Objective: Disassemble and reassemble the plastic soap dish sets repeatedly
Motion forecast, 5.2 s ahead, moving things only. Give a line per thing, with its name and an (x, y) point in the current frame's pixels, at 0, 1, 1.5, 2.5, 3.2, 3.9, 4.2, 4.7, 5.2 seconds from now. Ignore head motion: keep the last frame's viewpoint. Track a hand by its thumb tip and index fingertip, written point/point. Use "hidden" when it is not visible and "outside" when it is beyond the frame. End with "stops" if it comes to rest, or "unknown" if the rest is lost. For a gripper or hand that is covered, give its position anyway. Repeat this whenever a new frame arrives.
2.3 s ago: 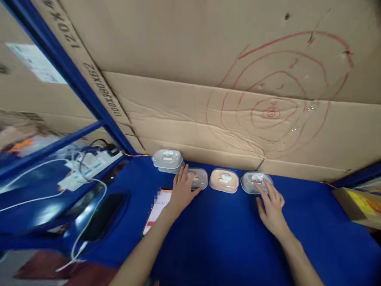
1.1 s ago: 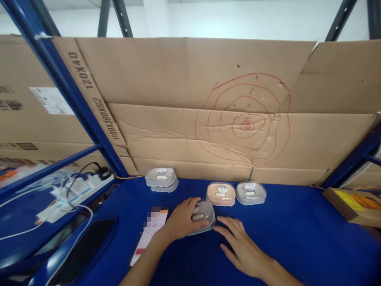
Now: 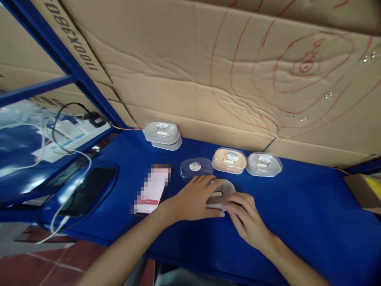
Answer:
taupe gray slotted soap dish insert: (218, 194) (213, 194) (200, 193) (196, 182) stops
cream soap dish base: (210, 219) (218, 220) (196, 236) (193, 214) stops
peach slotted soap dish insert: (229, 162) (229, 162) (229, 162) (225, 167) (225, 196) (223, 187) (238, 180) (232, 178) (232, 178)
cream soap dish base: hidden hidden hidden hidden (224, 212) (218, 203) (235, 229) (231, 214) (237, 214)
left hand: (225, 217)/(226, 184) (219, 201)/(216, 185) (203, 207)/(207, 190) (201, 158)/(209, 152) (209, 176)/(224, 180) (204, 173)/(227, 177) (226, 198)/(247, 213) (223, 195)/(239, 201) (217, 189)/(220, 199)
right hand: (231, 211)/(223, 207) (235, 219)/(222, 217) (206, 258)/(213, 243) (223, 183)/(226, 151) (224, 174)/(222, 154) (226, 203)/(222, 163) (234, 193)/(228, 166) (235, 212)/(225, 172) (247, 240)/(228, 207)

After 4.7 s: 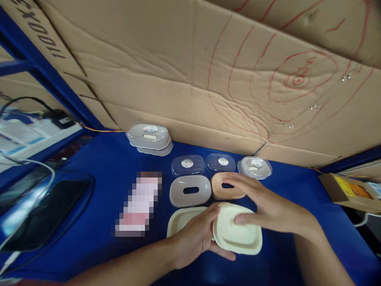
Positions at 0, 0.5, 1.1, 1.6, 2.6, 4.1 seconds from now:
cream soap dish base: (238, 229) (238, 224) (247, 229) stops
clear soap dish lid with sticker: (255, 165) (255, 165) (257, 177) (229, 213) (250, 168) (250, 168)
light gray slotted soap dish insert: (254, 168) (254, 168) (256, 180) (229, 216) (229, 212) (261, 192)
cream soap dish base: hidden hidden hidden hidden (229, 238) (236, 220)
left hand: (223, 205)/(237, 209) (217, 199)/(218, 208) (218, 197)/(218, 210) (210, 193)/(239, 200) (210, 191)/(235, 198) (216, 197)/(236, 204)
right hand: (235, 222)/(224, 180) (244, 247)/(226, 215) (253, 187)/(256, 167) (230, 241)/(233, 192) (249, 211)/(246, 176) (262, 204)/(257, 184)

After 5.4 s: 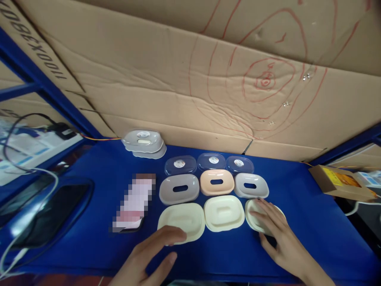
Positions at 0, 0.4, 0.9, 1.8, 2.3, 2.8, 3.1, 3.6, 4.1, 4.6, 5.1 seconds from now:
clear soap dish lid with sticker: (180, 165) (180, 165) (180, 165) (180, 165) (180, 165) (180, 165) (182, 166) (188, 209) stops
taupe gray slotted soap dish insert: (179, 189) (179, 189) (181, 187) (186, 219) (187, 220) (188, 215) stops
left hand: (170, 255)/(180, 235) (186, 204)/(185, 182) (185, 201)/(183, 179) (188, 240)/(191, 211) (185, 236)/(193, 212) (189, 198)/(193, 178) (188, 175)/(187, 157) (182, 223)/(190, 196) (187, 228)/(195, 200) (190, 231)/(194, 200) (189, 233)/(193, 199)
right hand: (262, 233)/(251, 214) (218, 244)/(206, 237) (206, 240)/(197, 225) (205, 240)/(197, 227) (208, 232)/(196, 229) (200, 243)/(192, 226) (202, 241)/(193, 224) (209, 225)/(206, 204) (210, 222)/(206, 205) stops

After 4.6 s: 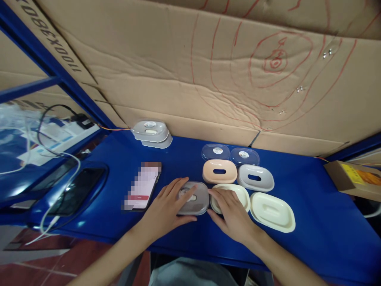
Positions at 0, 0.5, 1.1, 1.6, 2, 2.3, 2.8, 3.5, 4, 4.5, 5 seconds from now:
clear soap dish lid with sticker: (190, 197) (190, 198) (183, 153) (186, 150) (187, 150) (186, 151) (182, 151) stops
taupe gray slotted soap dish insert: (190, 200) (190, 201) (183, 156) (186, 152) (187, 153) (186, 153) (182, 154) stops
peach slotted soap dish insert: (220, 172) (220, 172) (220, 172) (220, 172) (220, 172) (220, 172) (220, 172) (221, 169) (211, 180) (205, 182) (202, 185)
cream soap dish base: (230, 199) (230, 199) (230, 199) (229, 200) (229, 199) (227, 201) (217, 200) (215, 188) (213, 195) (206, 197) (204, 202)
left hand: (192, 216)/(196, 188) (191, 218)/(195, 187) (188, 165)/(187, 145) (193, 161)/(191, 138) (196, 156)/(193, 139) (196, 157)/(193, 139) (213, 191)/(216, 173) (206, 199)/(204, 172) (202, 192)/(204, 165) (198, 179)/(199, 167) (194, 181)/(199, 169)
right hand: (211, 210)/(207, 192) (211, 210)/(206, 191) (211, 209)/(205, 194) (214, 208)/(211, 204) (214, 209)/(209, 203) (212, 211)/(207, 204) (223, 203)/(212, 192) (236, 184)/(230, 176) (228, 197)/(218, 188) (227, 176)/(219, 167) (215, 169)/(215, 154)

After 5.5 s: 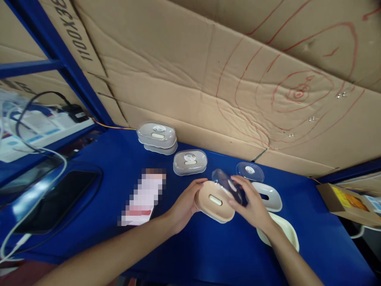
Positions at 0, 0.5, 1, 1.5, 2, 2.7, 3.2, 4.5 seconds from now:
clear soap dish lid with sticker: (228, 187) (218, 199) (219, 189) (222, 165) stops
peach slotted soap dish insert: (215, 201) (217, 200) (219, 191) (221, 168) stops
light gray slotted soap dish insert: (264, 197) (264, 197) (264, 197) (264, 197) (264, 197) (263, 194) (246, 198) (218, 203)
cream soap dish base: (279, 233) (279, 233) (279, 233) (279, 233) (277, 234) (219, 206) (217, 204) hidden
left hand: (204, 184)/(208, 181) (210, 185)/(211, 180) (209, 184)/(208, 175) (213, 195)/(213, 184) (216, 202)/(221, 201) (206, 186)/(219, 191) (208, 186)/(221, 191) (206, 186)/(211, 191)
right hand: (227, 198)/(230, 178) (219, 217)/(222, 192) (222, 205)/(222, 181) (227, 180)/(229, 161) (262, 244)/(258, 232) (256, 210)/(254, 194) (248, 216)/(244, 203) (249, 184)/(249, 171)

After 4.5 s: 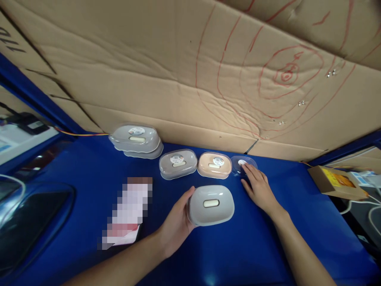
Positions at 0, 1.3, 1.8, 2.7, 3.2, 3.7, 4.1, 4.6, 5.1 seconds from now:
clear soap dish lid with sticker: (178, 162) (178, 162) (178, 162) (178, 162) (178, 162) (179, 162) (190, 179) (185, 174) (185, 175)
taupe gray slotted soap dish insert: (178, 165) (178, 165) (178, 165) (178, 165) (178, 165) (179, 165) (190, 182) (202, 207) (205, 208)
clear soap dish lid with sticker: (244, 165) (214, 212) (212, 212) (237, 180) (249, 169) (251, 165) stops
light gray slotted soap dish insert: (211, 204) (212, 213) (210, 213) (235, 183) (248, 171) (251, 168) stops
left hand: (196, 188)/(202, 193) (199, 189)/(217, 197) (198, 188)/(214, 191) (204, 192)/(211, 192) (190, 182)/(195, 173) (170, 176)/(181, 162) (190, 193)/(190, 182) (187, 184)/(185, 172) (209, 228)/(212, 192)
right hand: (243, 177)/(241, 164) (220, 233)/(215, 206) (218, 231)/(213, 208) (235, 198)/(241, 173) (247, 178)/(247, 162) (228, 194)/(216, 183) (223, 197)/(221, 179) (214, 229)/(205, 213) (216, 222)/(205, 215)

